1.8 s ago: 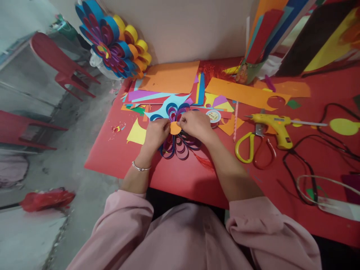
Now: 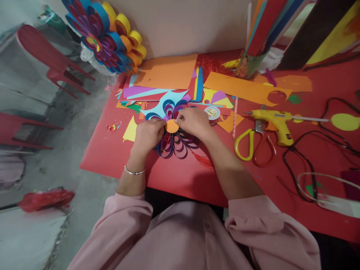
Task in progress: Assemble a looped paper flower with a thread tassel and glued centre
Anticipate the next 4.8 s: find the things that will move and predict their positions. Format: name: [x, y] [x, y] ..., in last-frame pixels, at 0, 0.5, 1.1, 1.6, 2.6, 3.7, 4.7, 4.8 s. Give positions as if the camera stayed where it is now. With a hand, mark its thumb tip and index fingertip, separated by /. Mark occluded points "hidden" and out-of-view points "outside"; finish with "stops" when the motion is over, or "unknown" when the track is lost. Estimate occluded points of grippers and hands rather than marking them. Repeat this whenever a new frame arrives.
red thread tassel with blue paper square: [202, 160] [202, 160] [202, 160] hidden hidden hidden [193, 160] [194, 160]
left hand: [161, 126]/[166, 125] [161, 128]/[164, 130] [164, 131]/[166, 132] [165, 132]/[165, 133] [166, 130]/[165, 136] [174, 133]/[173, 132] [171, 131]/[173, 132] [171, 132]/[173, 132]
right hand: [177, 120]/[180, 123] [178, 120]/[179, 124] [178, 120]/[178, 122] [179, 137]/[180, 136] [178, 139]/[178, 142] [187, 154]/[183, 161] [196, 156]/[197, 160] [197, 158]/[199, 163]

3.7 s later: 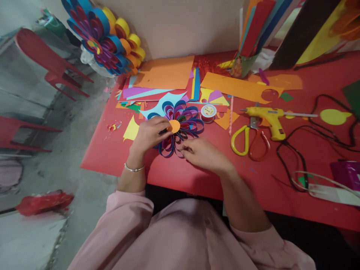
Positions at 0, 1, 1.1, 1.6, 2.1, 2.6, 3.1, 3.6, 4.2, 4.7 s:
red thread tassel with blue paper square: hidden [191, 156] [192, 156] [210, 155] [205, 159] [204, 161] [201, 164] [198, 165] stops
left hand: [172, 131]/[172, 130] [170, 129]/[171, 130] [170, 129]/[171, 129] [170, 129]/[172, 129] [170, 130]/[172, 129] [168, 130]/[172, 129] [166, 127]/[170, 128] [166, 127]/[170, 128] [167, 128]/[170, 128] [182, 162]/[185, 164]
right hand: [186, 150]/[182, 157] [195, 152]/[196, 156] [195, 154]/[197, 158] [212, 159]/[211, 164] [208, 167]/[215, 179] [210, 175]/[215, 184] [206, 179]/[211, 187] [201, 182]/[206, 188] [201, 183]/[209, 189] [201, 185]/[209, 192]

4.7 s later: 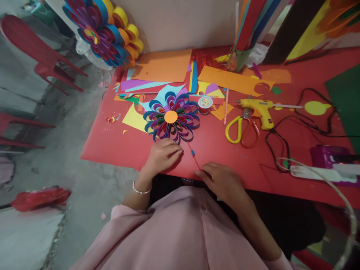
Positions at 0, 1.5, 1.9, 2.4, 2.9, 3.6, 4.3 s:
red thread tassel with blue paper square: [195, 157] [189, 158] [190, 156] [189, 155] [191, 165] [191, 158] [189, 161]
left hand: [181, 149]/[183, 152] [173, 124]/[177, 117] [173, 124]/[177, 120] [174, 123]/[177, 120] [174, 123]/[178, 121] [173, 124]/[177, 122] [166, 115]/[169, 115]
right hand: [198, 171]/[205, 177] [180, 125]/[182, 130] [185, 121]/[186, 125] [185, 122]/[185, 127] [185, 142]/[189, 144] [185, 158]/[192, 157] [202, 124]/[203, 128]

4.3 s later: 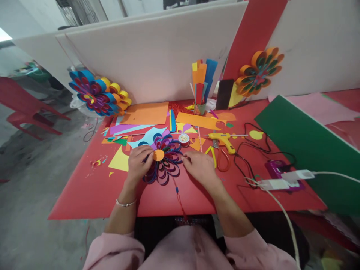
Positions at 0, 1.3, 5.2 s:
left hand: [152, 153]/[155, 152] [141, 148]/[143, 148] unknown
right hand: [184, 157]/[185, 160] [169, 150]/[166, 151] [175, 157]/[167, 146]

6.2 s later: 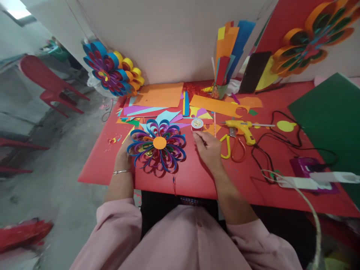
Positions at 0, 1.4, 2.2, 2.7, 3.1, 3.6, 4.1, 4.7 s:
yellow hot glue gun: [242, 127] [242, 127] [242, 127] [242, 127] [242, 127] [250, 114] [251, 118] [251, 118]
scissors with yellow and red handles: [233, 143] [233, 143] [233, 143] [233, 143] [233, 143] [233, 143] [233, 138] [232, 157]
length of red thread: hidden hidden [186, 127] [192, 131] [192, 139] [192, 138] [190, 136] [183, 134]
right hand: [196, 135]/[192, 133] [172, 160]/[167, 161] [186, 156]/[182, 149] [225, 150]/[226, 147] [245, 134]/[249, 127] [255, 125]/[260, 116] [227, 145]/[236, 136] [216, 158]/[215, 147]

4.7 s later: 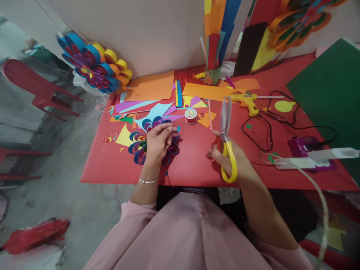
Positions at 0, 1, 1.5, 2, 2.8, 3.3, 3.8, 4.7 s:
scissors with yellow and red handles: [225, 144] [189, 162] [212, 156] [213, 160] stops
length of red thread: [175, 126] [148, 140] [149, 139] [162, 142] [160, 158] [168, 154] [165, 149] [172, 152]
left hand: [173, 127]/[172, 125] [147, 141]/[145, 138] [147, 140]/[145, 137] [159, 139]/[157, 137] [154, 138]/[152, 134] [160, 134]/[157, 132] [158, 131]/[156, 132] [171, 136]/[171, 138]
right hand: [210, 147]/[210, 135] [179, 159]/[176, 155] [209, 156]/[215, 145] [174, 143]/[164, 129] [161, 169]/[159, 167] [177, 169]/[172, 167] [179, 171]/[171, 172] [168, 127]/[170, 128]

